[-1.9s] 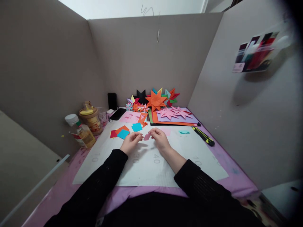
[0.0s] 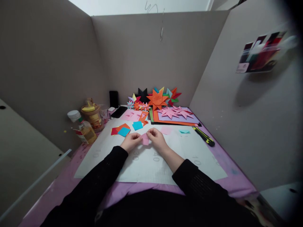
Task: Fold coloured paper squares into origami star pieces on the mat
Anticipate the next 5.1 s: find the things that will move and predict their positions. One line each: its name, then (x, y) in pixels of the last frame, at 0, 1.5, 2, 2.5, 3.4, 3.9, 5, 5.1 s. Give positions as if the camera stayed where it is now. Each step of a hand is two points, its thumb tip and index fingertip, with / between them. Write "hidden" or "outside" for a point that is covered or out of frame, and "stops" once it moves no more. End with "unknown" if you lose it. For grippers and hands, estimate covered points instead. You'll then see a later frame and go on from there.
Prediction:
small pink paper square: (145, 139) (145, 131) stops
right hand: (147, 133)/(148, 133) (147, 135)/(146, 134) (146, 136)/(146, 134) (147, 134)/(149, 134) (147, 133)/(149, 134) (147, 132)/(149, 134) (151, 129)/(157, 128) (153, 128)/(157, 127)

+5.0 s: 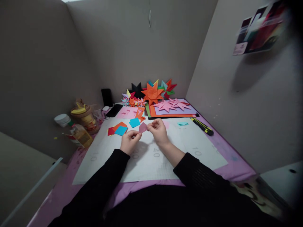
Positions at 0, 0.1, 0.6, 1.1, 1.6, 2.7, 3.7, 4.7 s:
right hand: (148, 126)/(154, 124) (149, 124)/(154, 122) (145, 126)/(148, 131) (145, 127)/(145, 129) (145, 130)/(146, 128) (144, 131)/(147, 132) (143, 129)/(144, 130) (145, 128)/(148, 131)

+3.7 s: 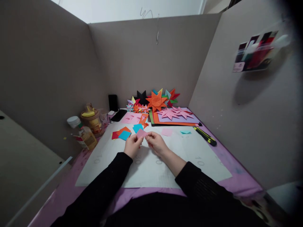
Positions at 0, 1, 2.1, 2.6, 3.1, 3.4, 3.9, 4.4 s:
left hand: (143, 137)/(141, 142) (144, 139)/(144, 142) (142, 141)/(145, 137) (144, 143)/(146, 142) (143, 140)/(142, 139) (144, 139)/(142, 140) (144, 138)/(140, 142) (145, 139)/(139, 143)
right hand: (147, 135)/(148, 136) (149, 133)/(152, 137) (148, 139)/(150, 140) (148, 140)/(148, 138) (147, 141)/(146, 140) (147, 139)/(147, 139) stops

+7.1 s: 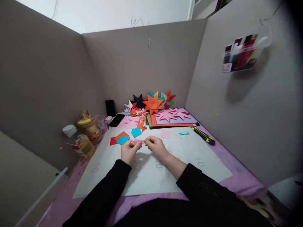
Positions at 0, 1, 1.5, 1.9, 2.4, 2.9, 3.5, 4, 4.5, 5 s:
small pink paper square: (140, 142) (139, 143) (142, 139) (146, 136) (138, 145) (138, 143) (144, 138) (141, 146) (140, 144) (140, 142)
left hand: (141, 142)/(137, 148) (144, 144)/(136, 134) (143, 143)/(136, 136) (140, 142)/(134, 136) (143, 144)/(136, 137) (141, 143)/(134, 138) (138, 140)/(133, 137) (138, 147)/(142, 148) (140, 145)/(139, 142) (142, 142)/(141, 144)
right hand: (146, 141)/(146, 144) (146, 142)/(145, 145) (148, 139)/(148, 142) (152, 135)/(153, 138) (144, 145)/(144, 147) (149, 138)/(150, 140) (148, 138)/(150, 140) (146, 144)/(147, 142) stops

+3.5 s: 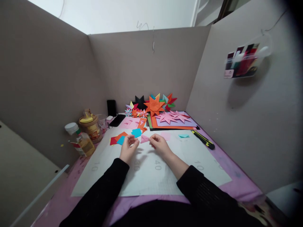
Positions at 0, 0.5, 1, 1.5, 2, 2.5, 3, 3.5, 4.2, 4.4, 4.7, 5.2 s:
small pink paper square: (144, 139) (141, 147) (140, 144) (141, 142) (142, 143) (144, 146) (142, 146) (143, 143) stops
left hand: (139, 141)/(134, 137) (139, 147)/(142, 149) (141, 145)/(140, 143) (143, 143)/(141, 144) (145, 144)/(142, 146) (143, 145)/(143, 146) (141, 145)/(141, 146) (143, 147)/(140, 139) (141, 144)/(141, 143) (141, 144)/(141, 143) (143, 144)/(141, 143) (144, 145)/(142, 145)
right hand: (149, 139)/(151, 141) (146, 145)/(147, 143) (146, 146)/(146, 145) (147, 144)/(145, 144) (146, 144)/(146, 145) (145, 145)/(146, 144) (144, 148)/(143, 146) (143, 148)/(145, 148) (145, 144)/(146, 145) stops

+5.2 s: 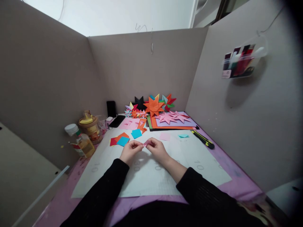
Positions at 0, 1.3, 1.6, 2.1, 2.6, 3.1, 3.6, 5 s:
right hand: (147, 145)/(145, 145) (148, 143)/(149, 141) (147, 144)/(151, 139) (145, 144)/(144, 146) (146, 146)/(145, 146) (146, 146)/(144, 147) (146, 146)/(145, 146) (143, 146)/(145, 143)

